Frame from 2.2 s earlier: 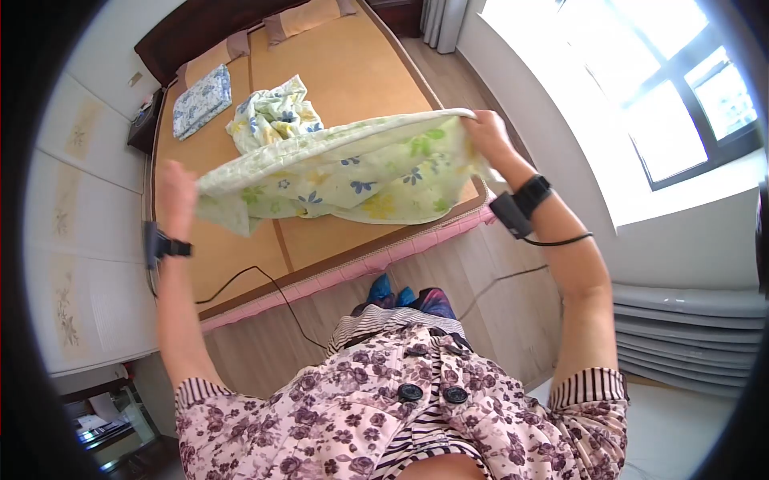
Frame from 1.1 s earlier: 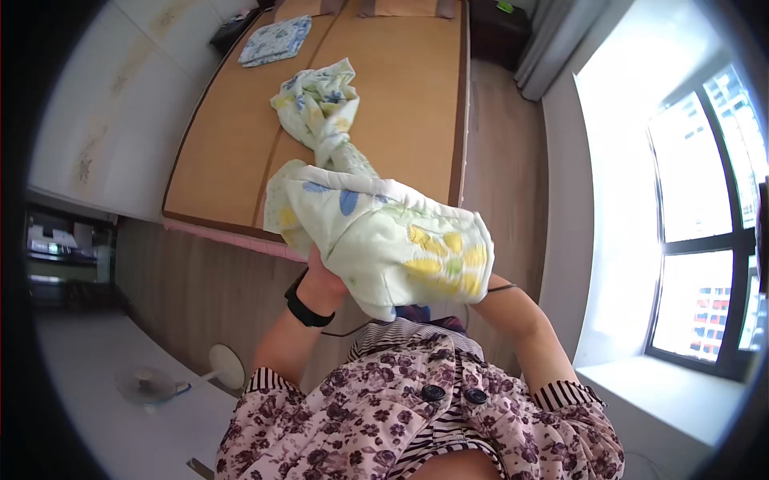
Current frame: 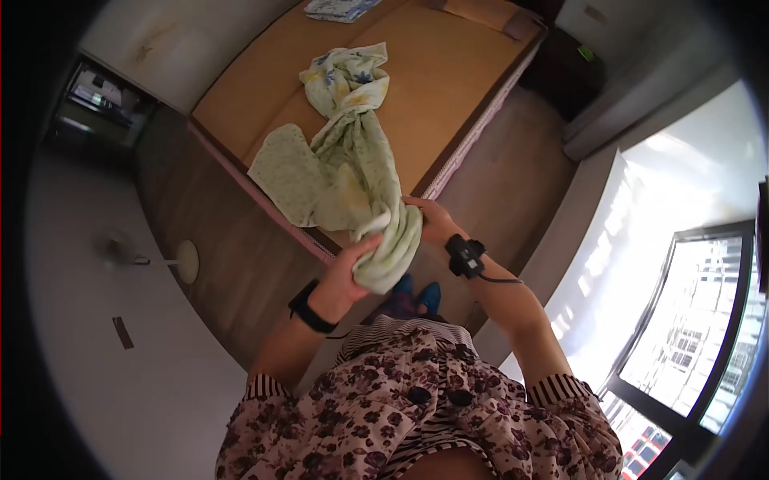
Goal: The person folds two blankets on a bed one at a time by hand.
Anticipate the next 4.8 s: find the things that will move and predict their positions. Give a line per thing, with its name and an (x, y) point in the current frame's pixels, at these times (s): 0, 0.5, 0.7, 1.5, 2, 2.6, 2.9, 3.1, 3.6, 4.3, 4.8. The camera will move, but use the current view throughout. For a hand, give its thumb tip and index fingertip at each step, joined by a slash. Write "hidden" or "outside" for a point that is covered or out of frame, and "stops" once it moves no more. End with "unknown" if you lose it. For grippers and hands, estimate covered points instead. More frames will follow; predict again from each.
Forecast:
light green floral blanket: (348, 168) (350, 227) (304, 174) (372, 57) (356, 91) (361, 86) (334, 100) (329, 103) (346, 98) (359, 105) (358, 103)
left hand: (375, 232)/(391, 224) (314, 362)/(321, 302) (124, 289)/(113, 262) (324, 70)/(306, 73) (434, 73)/(427, 67) (313, 100)/(314, 104) (333, 88)/(342, 87) (378, 89)/(380, 85) (425, 105)/(414, 90) (412, 98)/(399, 95) (409, 91)/(393, 71)
right hand: (406, 195)/(395, 196) (354, 161)/(344, 168) (404, 103)/(393, 106) (361, 4)/(354, 11) (389, 59)/(382, 70) (389, 1)/(382, 4) (389, 89)/(376, 93) (383, 80)/(378, 86) (393, 98)/(389, 107) (414, 106)/(407, 112) (400, 73)/(391, 80)

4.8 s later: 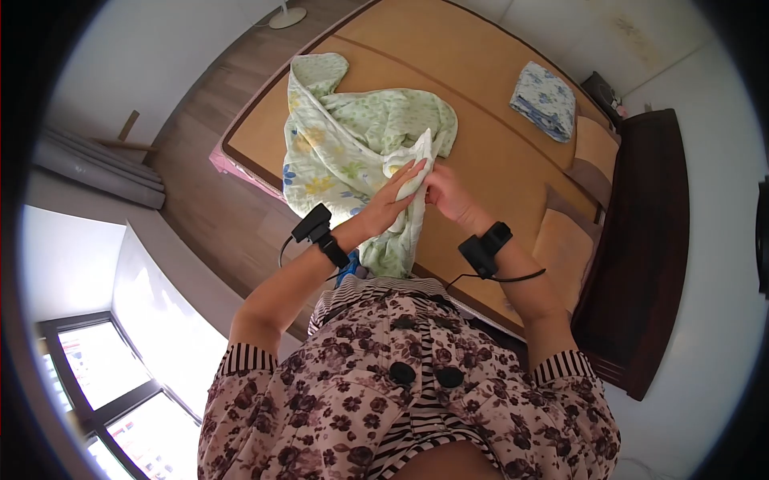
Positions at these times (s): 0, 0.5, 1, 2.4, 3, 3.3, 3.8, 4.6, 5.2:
light green floral blanket: (361, 156) (363, 142) (432, 122) (412, 149) (403, 125) (397, 144) (429, 151) (347, 214) (258, 275)
left hand: (410, 199)/(422, 165) (352, 172)/(353, 151) (276, 195)/(282, 195) (276, 153)/(287, 143) (229, 93)/(235, 91) (223, 98)/(223, 92) (330, 256)/(328, 249) (287, 203)/(290, 199) (273, 189)/(287, 177)
right hand: (427, 172)/(415, 166) (474, 72)/(463, 72) (642, 59)/(631, 50) (640, 100)/(633, 94) (634, 101)/(626, 98) (638, 110)/(630, 107) (642, 98)/(631, 91) (636, 233)/(637, 200) outside/(488, 478)

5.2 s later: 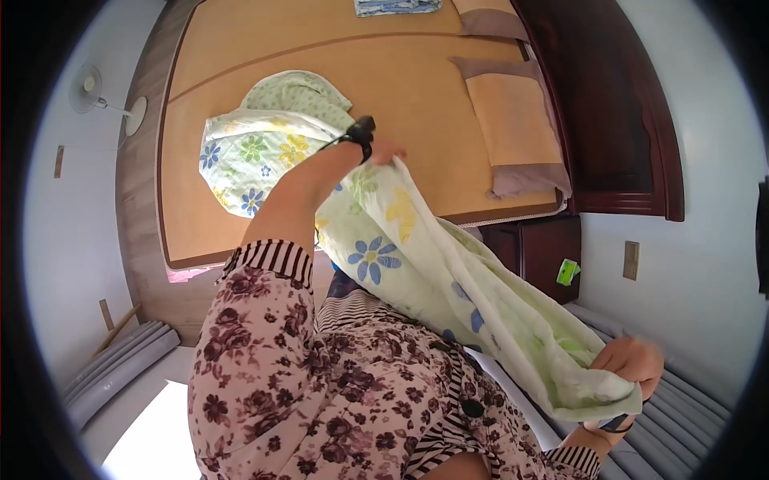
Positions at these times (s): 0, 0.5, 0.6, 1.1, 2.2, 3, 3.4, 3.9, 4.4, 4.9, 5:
light green floral blanket: (384, 222) (401, 235) (402, 235) (396, 237) (519, 157) (517, 191) (508, 221) (593, 189) (614, 182) (574, 166) (560, 168)
left hand: (383, 158)/(400, 156) (337, 219)/(371, 208) (336, 223)/(373, 208) (359, 216)/(364, 214) outside (436, 227)/(475, 224) (474, 259)/(468, 254) (637, 77)/(638, 82) (702, 75)/(695, 78) (695, 40)/(692, 47) outside
right hand: (617, 392)/(603, 396) (677, 340)/(653, 313) (682, 342)/(658, 305) (671, 349)/(660, 309) (687, 192)/(680, 184) (676, 289)/(672, 291) (668, 259)/(663, 260) (653, 228)/(647, 223) (526, 296)/(523, 291) (522, 271)/(521, 262) (555, 260)/(552, 249)

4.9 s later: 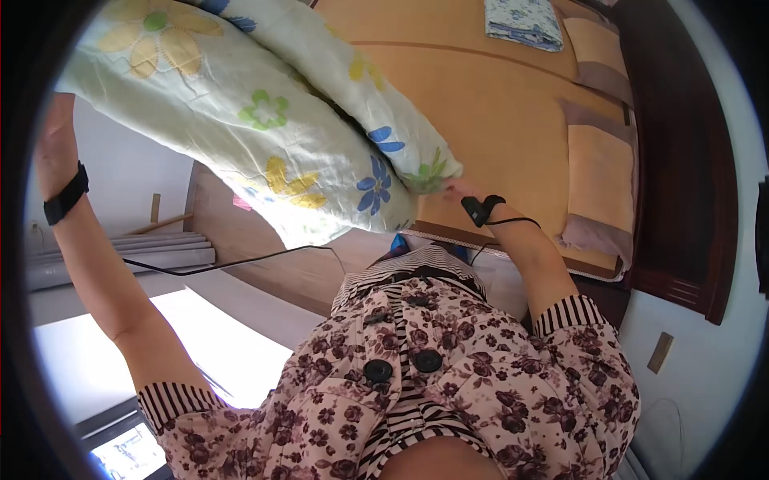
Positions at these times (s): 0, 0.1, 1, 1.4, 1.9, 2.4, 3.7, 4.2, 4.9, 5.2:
light green floral blanket: (270, 114) (270, 129) (318, 146) (326, 140) (314, 135) (305, 135) (322, 104) (292, 37) outside hidden
right hand: (438, 191)/(434, 180) (453, 152)/(444, 143) (500, 56)/(485, 59) (512, 12)/(510, 24) outside outside (557, 101)/(554, 109) outside outside unknown

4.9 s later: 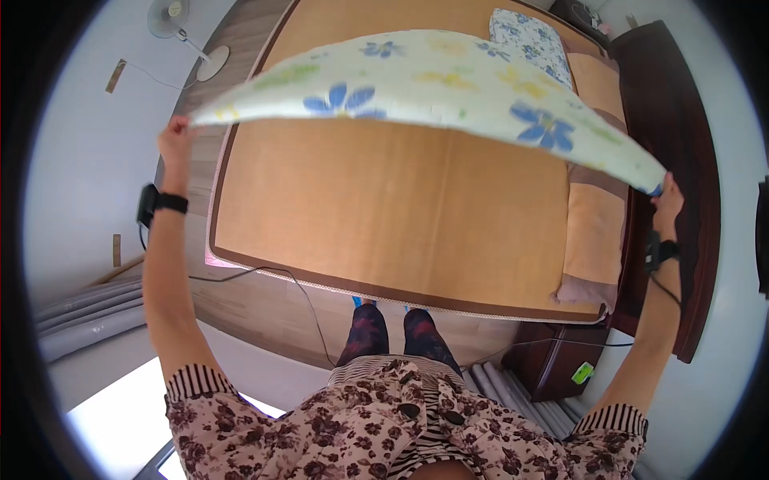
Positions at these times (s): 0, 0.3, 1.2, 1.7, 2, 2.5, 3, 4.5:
light green floral blanket: (427, 84) outside outside outside outside outside outside outside
left hand: (196, 115)/(187, 115) (167, 4)/outside outside outside outside outside outside outside
right hand: (674, 164)/(664, 170) (706, 111)/(700, 122) outside (549, 9)/(548, 15) outside outside outside outside

